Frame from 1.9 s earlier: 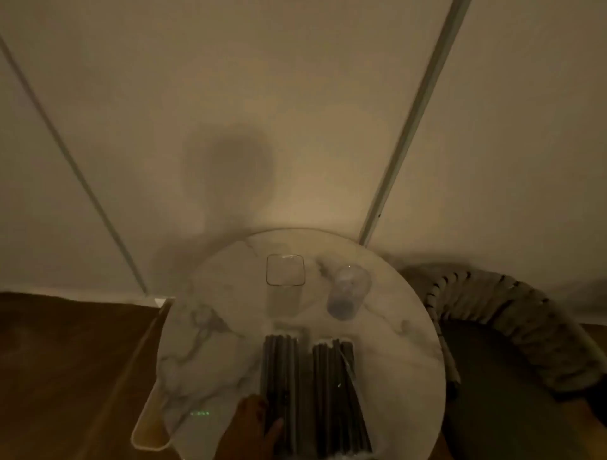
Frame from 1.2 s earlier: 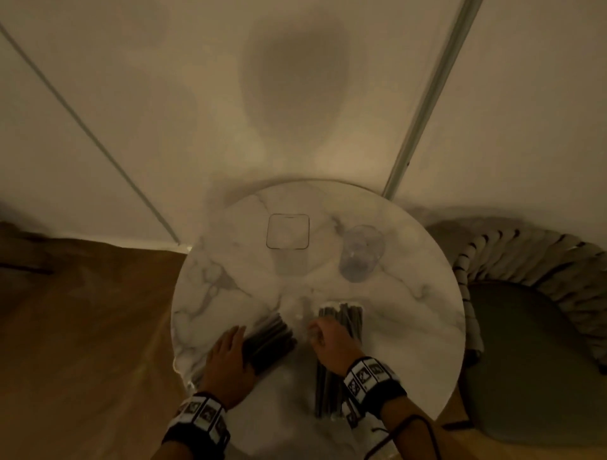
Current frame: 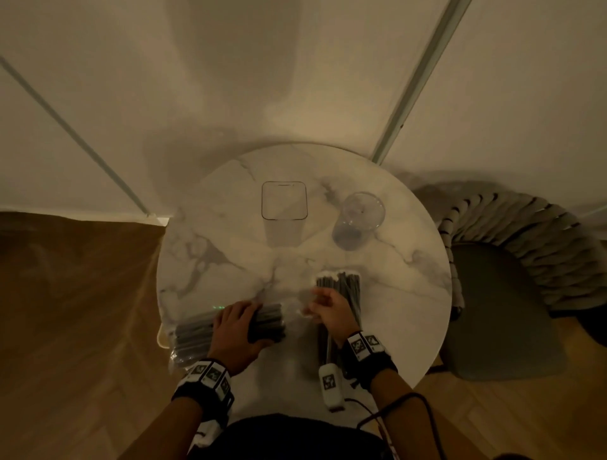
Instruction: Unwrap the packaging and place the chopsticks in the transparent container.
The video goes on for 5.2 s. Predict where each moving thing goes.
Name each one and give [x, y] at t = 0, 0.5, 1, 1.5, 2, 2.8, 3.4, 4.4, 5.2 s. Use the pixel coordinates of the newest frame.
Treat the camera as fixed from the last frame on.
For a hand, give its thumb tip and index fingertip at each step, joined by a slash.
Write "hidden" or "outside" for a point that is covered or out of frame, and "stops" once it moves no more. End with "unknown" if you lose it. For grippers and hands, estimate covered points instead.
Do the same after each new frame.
plastic pack of dark chopsticks: [230, 332] [235, 328] [244, 321] [247, 321] [252, 319] [250, 317] [249, 317] [244, 318] [242, 317]
left hand: [274, 340]/[261, 305] [196, 326]/[172, 330] [185, 313]/[187, 321] [190, 318]/[189, 321] [201, 308]/[188, 314] [274, 326]/[262, 290] [269, 328]/[263, 298] [263, 328]/[257, 299] [262, 326]/[256, 299]
right hand: [310, 307]/[313, 295] [300, 307]/[307, 308] [301, 321]/[306, 312] [304, 318]/[307, 312] [311, 314]/[303, 303] [303, 314]/[306, 308] [308, 313]/[308, 303] [317, 311]/[318, 302] [325, 310]/[327, 301]

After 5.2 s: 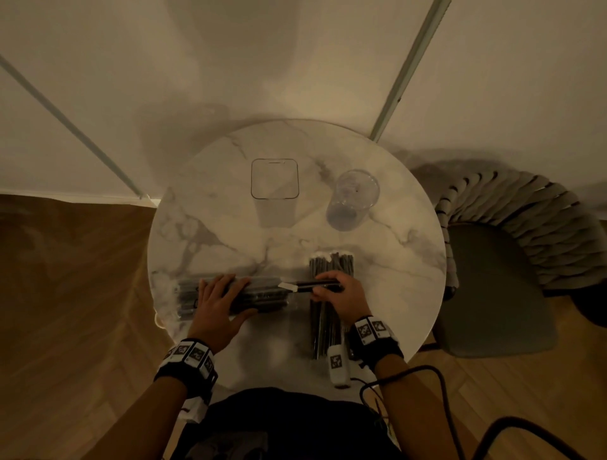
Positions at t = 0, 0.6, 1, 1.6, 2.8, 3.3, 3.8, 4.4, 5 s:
plastic pack of dark chopsticks: [232, 298] [229, 298] [219, 297] stops
bunch of dark chopsticks: [292, 287] [355, 271] [351, 250] [326, 230] [306, 155] [285, 179] [281, 190] [282, 183] [282, 183]
left hand: [253, 307]/[248, 280] [252, 309]/[245, 277] [317, 274]/[303, 231] [307, 258]/[294, 261] [229, 176]/[247, 181] [253, 190]/[251, 184] [252, 190]/[251, 184] [264, 288]/[260, 262] [264, 309]/[256, 272]
right hand: [317, 291]/[319, 282] [391, 269]/[387, 262] [391, 239]/[385, 229] [356, 204]/[358, 200] [345, 121]/[341, 124] [303, 151]/[298, 153] [285, 168]/[289, 147] [312, 260]/[305, 260] [288, 297]/[285, 287]

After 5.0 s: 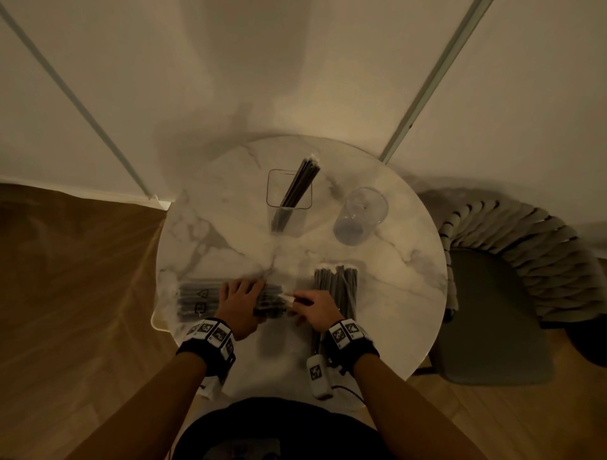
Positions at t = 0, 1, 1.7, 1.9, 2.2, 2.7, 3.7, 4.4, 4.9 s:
bunch of dark chopsticks: hidden [277, 301] [283, 298] [285, 299] [307, 294] [371, 267] [306, 246] [308, 220] [329, 157]
left hand: [267, 315]/[263, 278] [270, 315]/[263, 276] [270, 314]/[263, 276] [270, 314]/[264, 276] [268, 313]/[262, 277] [270, 301]/[263, 273] [266, 250]/[278, 254] [263, 224]/[270, 228] [264, 191]/[258, 185]
right hand: [292, 305]/[290, 295] [296, 299]/[299, 289] [320, 289]/[319, 284] [308, 294]/[310, 286] [340, 291]/[339, 285] [406, 263]/[405, 256] [342, 225]/[342, 216] [347, 199]/[344, 192] [371, 127]/[363, 121]

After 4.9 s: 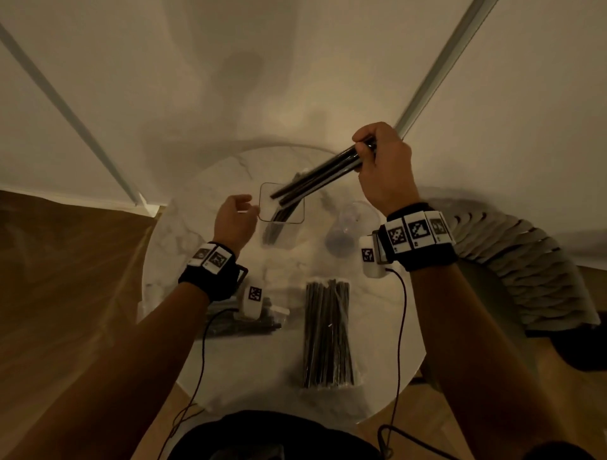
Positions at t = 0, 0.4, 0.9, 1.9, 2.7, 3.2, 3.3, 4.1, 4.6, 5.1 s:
plastic pack of dark chopsticks: [223, 322] [223, 322] [223, 322] [213, 323] [212, 327] [212, 324] [211, 323] [211, 321] [215, 325] [214, 327]
bunch of dark chopsticks: [322, 174] [294, 201] [287, 205] hidden hidden hidden hidden hidden hidden hidden
bunch of dark chopsticks: hidden hidden hidden hidden hidden [265, 320] [265, 318] [268, 313] [273, 313] [280, 312]
left hand: [255, 205]/[250, 199] [267, 209]/[258, 194] [267, 211]/[258, 194] [258, 338]/[248, 296] [258, 341]/[250, 297] [259, 335]/[252, 294] [259, 333]/[252, 295] [277, 329]/[255, 296] [284, 325]/[265, 300] [279, 323]/[267, 298]
right hand: [364, 145]/[357, 139] [312, 184]/[306, 178] [290, 191]/[302, 163] [290, 321]/[283, 315] [272, 323]/[275, 323] [292, 311]/[294, 307] [291, 311]/[291, 305] [292, 309]/[294, 306] [297, 309]/[298, 304] [299, 304]/[299, 296]

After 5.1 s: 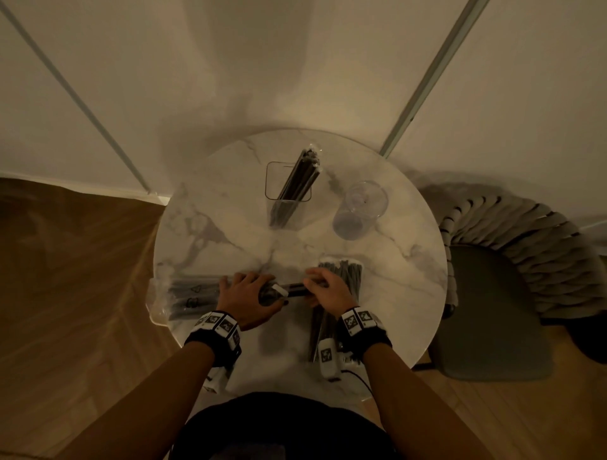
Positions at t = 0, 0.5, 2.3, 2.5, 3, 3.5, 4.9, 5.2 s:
bunch of dark chopsticks: [286, 291] [319, 281] [306, 220] [317, 177] [316, 167] [296, 180] hidden hidden
left hand: [284, 301]/[273, 278] [282, 297]/[271, 277] [261, 226]/[267, 223] [254, 193]/[268, 190] [273, 191]/[263, 174] [270, 194]/[263, 173] [267, 190]/[261, 182] [257, 260]/[260, 246]
right hand: [305, 283]/[305, 276] [355, 277]/[350, 271] [335, 212]/[334, 204] [350, 162]/[348, 153] [342, 143]/[336, 137] [309, 187]/[302, 161] [296, 156]/[299, 136] [316, 213]/[310, 208]

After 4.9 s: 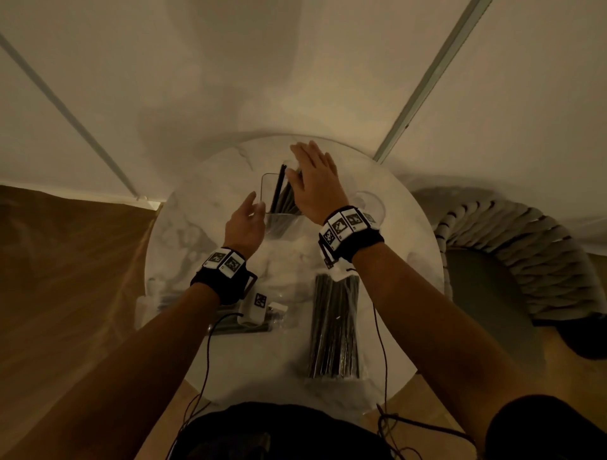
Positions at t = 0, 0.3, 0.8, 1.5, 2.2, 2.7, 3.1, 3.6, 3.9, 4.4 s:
plastic pack of dark chopsticks: [220, 318] [220, 318] [214, 327] [218, 323] [216, 318] [211, 319] [205, 321] stops
bunch of dark chopsticks: hidden hidden hidden [272, 305] [278, 302] [304, 294] [309, 284] [320, 282] [343, 256] [310, 254]
left hand: [262, 203]/[256, 194] [253, 274]/[256, 260] [256, 332]/[248, 296] [266, 324]/[255, 292] [263, 321]/[255, 290] [273, 317]/[260, 276] [296, 294]/[299, 288] [298, 299]/[293, 283] [276, 262]/[285, 268] [262, 262]/[274, 263]
right hand: [292, 169]/[295, 148] [313, 229]/[307, 223] [288, 316]/[284, 316] [292, 309]/[293, 304] [300, 298]/[299, 294] [340, 287]/[335, 278] [331, 284]/[335, 266] [350, 272]/[349, 265] [386, 250]/[385, 244] [345, 242]/[343, 239]

